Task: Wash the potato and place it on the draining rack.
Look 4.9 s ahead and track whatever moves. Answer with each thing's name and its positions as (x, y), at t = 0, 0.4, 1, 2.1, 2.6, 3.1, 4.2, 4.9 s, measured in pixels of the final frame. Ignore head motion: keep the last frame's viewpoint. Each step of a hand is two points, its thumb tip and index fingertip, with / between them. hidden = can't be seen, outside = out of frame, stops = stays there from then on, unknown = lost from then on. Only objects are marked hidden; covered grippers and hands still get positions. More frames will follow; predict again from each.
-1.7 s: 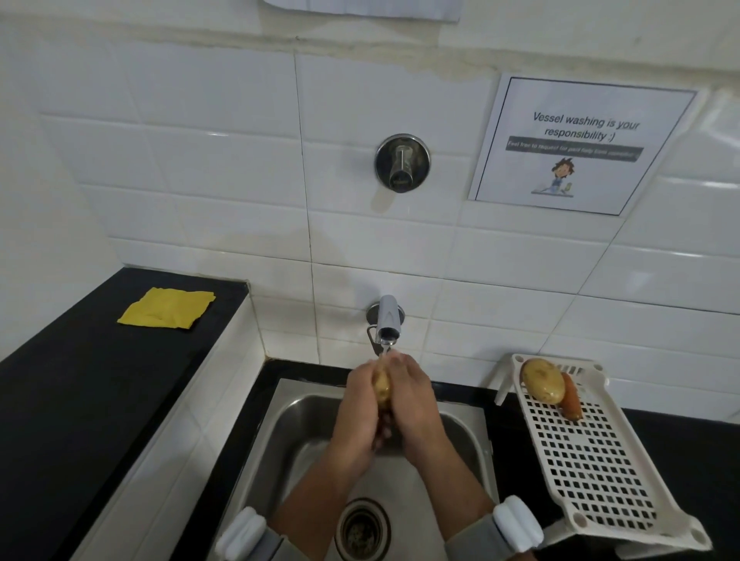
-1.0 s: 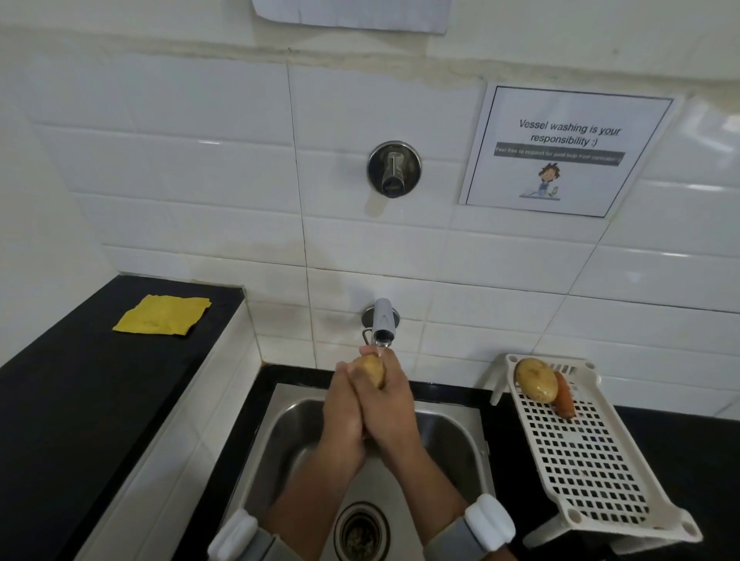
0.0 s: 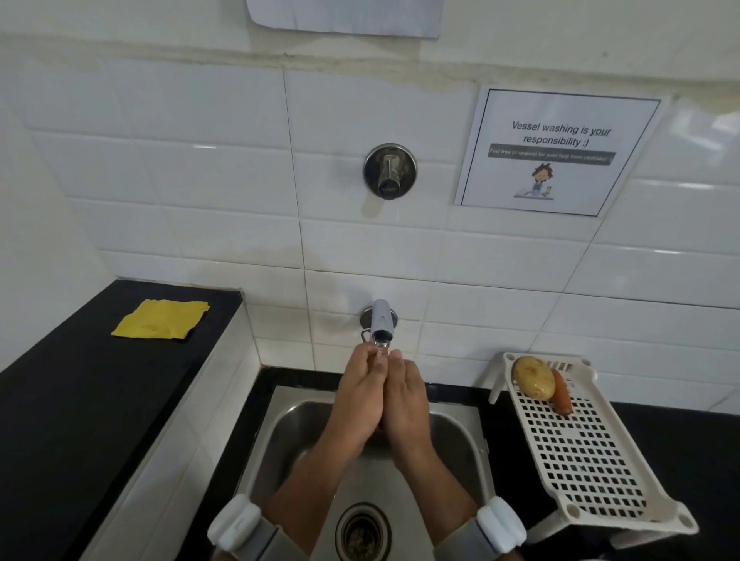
yellow potato: (374, 373) (367, 376) (367, 369) hidden (371, 374) (381, 361) (374, 377) (365, 389)
left hand: (386, 351)/(396, 354) (377, 347)/(382, 378) (352, 347)/(371, 383) (358, 344)/(365, 368) (356, 352)/(370, 379) (348, 338)/(360, 361) (371, 349)/(382, 373) (353, 359)/(369, 358)
right hand: (385, 353)/(376, 364) (355, 370)/(372, 355) (360, 362)/(359, 350) (380, 345)/(370, 376) (370, 359)/(370, 354) (369, 347)/(362, 360) (396, 343)/(382, 369) (368, 341)/(366, 369)

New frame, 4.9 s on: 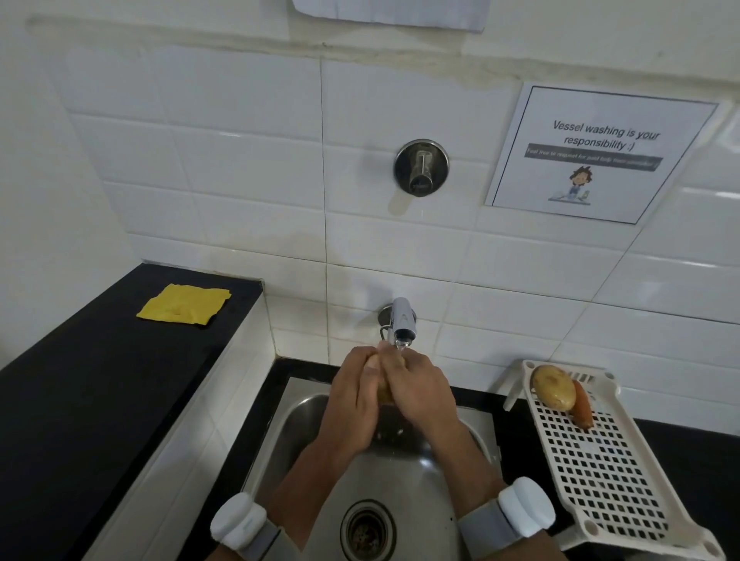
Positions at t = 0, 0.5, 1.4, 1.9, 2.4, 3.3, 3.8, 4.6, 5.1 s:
yellow potato: (383, 387) (380, 364) (398, 372) (393, 362) (404, 378) (395, 399) (436, 404) (638, 424) (608, 393)
left hand: (373, 357)/(389, 356) (363, 347)/(391, 360) (392, 347)/(399, 364) (405, 349)/(401, 366) (412, 351)/(405, 363) (387, 364)/(394, 382) (430, 371)/(429, 403) (595, 432)/(606, 404) (592, 441)/(597, 377)
right hand: (388, 339)/(384, 367) (366, 369)/(384, 351) (418, 344)/(404, 355) (424, 340)/(393, 362) (424, 333)/(412, 344) (390, 387)/(391, 377) (417, 431)/(430, 380) (620, 436)/(651, 409) (597, 406)/(624, 377)

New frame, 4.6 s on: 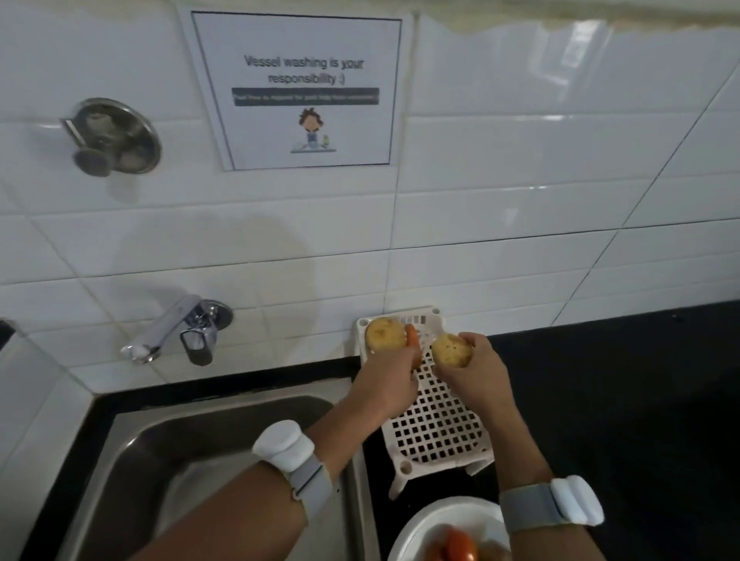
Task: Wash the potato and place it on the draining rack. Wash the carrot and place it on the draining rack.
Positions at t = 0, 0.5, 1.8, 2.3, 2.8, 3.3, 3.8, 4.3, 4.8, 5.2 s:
yellow potato: (452, 350) (432, 328) stops
orange carrot: hidden hidden outside (412, 522) (236, 471) (162, 441) (184, 435) (200, 419) (205, 418) (202, 407)
chrome tap lever: (198, 345) (198, 345) (198, 345) (198, 345) (198, 345) (200, 349) (205, 350) (195, 349) (189, 351) (182, 348)
left hand: (410, 372)/(421, 342) (417, 379)/(415, 318) outside/(425, 556) (395, 557)/(400, 509) (234, 453)/(251, 436) (158, 420)/(179, 438) (179, 405)/(202, 422) (198, 389)/(210, 398) (214, 405)/(212, 396) (179, 373)/(201, 382)
right hand: (435, 367)/(461, 333) (422, 343)/(443, 309) outside (419, 521)/(420, 493) (244, 507)/(257, 500) (194, 343)/(200, 334) (197, 332)/(185, 346) (181, 332)/(173, 349) (172, 337)/(173, 339) (176, 405)/(177, 383)

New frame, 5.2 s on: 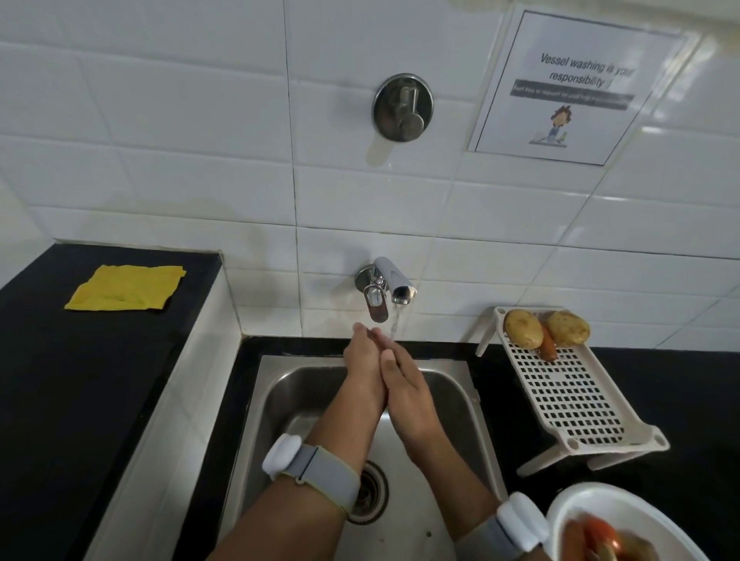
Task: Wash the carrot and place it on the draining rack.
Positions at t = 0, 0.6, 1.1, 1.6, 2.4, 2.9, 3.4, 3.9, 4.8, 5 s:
orange carrot: (390, 359) (387, 344) (384, 332) (384, 335) (397, 339) (396, 377) hidden hidden (381, 353) (376, 336)
left hand: (367, 326)/(388, 336) (365, 343)/(391, 346) (361, 354)/(386, 364) (364, 353)/(386, 354) (375, 354)/(391, 352) (393, 336)/(406, 326) (396, 320)/(410, 354) (387, 315)/(397, 351) (382, 317)/(403, 325) (364, 306)/(390, 313)
right hand: (386, 351)/(377, 333) (363, 349)/(363, 328) (370, 318)/(368, 338) (367, 327)/(367, 327) (376, 329)/(392, 325) (387, 374)/(381, 371) (376, 381)/(378, 355) (379, 370)/(377, 357) (395, 329)/(383, 351) (367, 344)/(360, 325)

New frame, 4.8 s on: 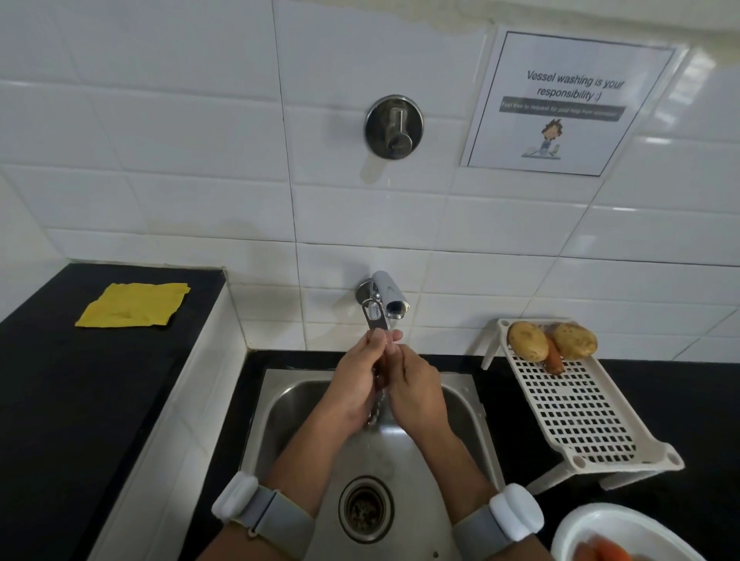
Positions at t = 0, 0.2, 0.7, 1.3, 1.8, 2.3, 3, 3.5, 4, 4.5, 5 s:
orange carrot: (379, 368) (374, 351) (380, 357) (395, 363) (385, 367) (384, 362) (383, 395) (388, 378) (365, 363) (358, 353) (391, 363)
left hand: (380, 332)/(401, 340) (361, 321)/(387, 328) (371, 346)/(382, 344) (385, 375)/(389, 354) (388, 345)/(384, 383) (377, 350)/(378, 359) (376, 370)/(397, 386) (384, 359)/(385, 346) (353, 339)/(371, 336) (352, 329)/(365, 325) (363, 299)/(391, 305)
right hand: (392, 344)/(381, 365) (365, 359)/(358, 340) (390, 342)/(389, 358) (405, 339)/(409, 364) (396, 340)/(400, 369) (389, 333)/(387, 356) (393, 328)/(387, 351) (385, 391)/(391, 384) (379, 358)/(368, 357) (371, 339)/(354, 333) (391, 370)/(381, 350)

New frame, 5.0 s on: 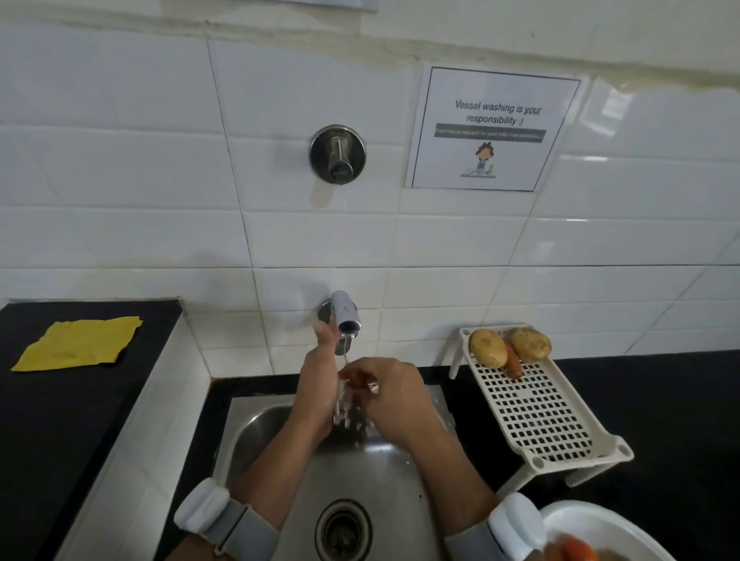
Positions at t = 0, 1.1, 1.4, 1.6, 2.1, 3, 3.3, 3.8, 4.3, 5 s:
orange carrot: (356, 381) (499, 378) (499, 399) (490, 395) (513, 412) (503, 395) stops
orange carrot: hidden outside outside outside outside outside outside (558, 512) (403, 440) (328, 425)
left hand: (316, 320)/(348, 323) (463, 397)/(466, 386) (488, 374)/(489, 378) (489, 376)/(485, 381) (535, 386)/(547, 388) (541, 530)/(546, 512) (540, 532)/(549, 511) (537, 506)/(536, 497) (404, 415)/(420, 422) (318, 395)/(336, 415)
right hand: (350, 388)/(339, 369) (503, 393)/(511, 375) (515, 404)/(516, 399) (512, 382)/(512, 370) (578, 429)/(572, 420) outside/(557, 534) outside/(553, 532) (556, 512)/(569, 499) (422, 441)/(418, 443) (338, 324)/(326, 337)

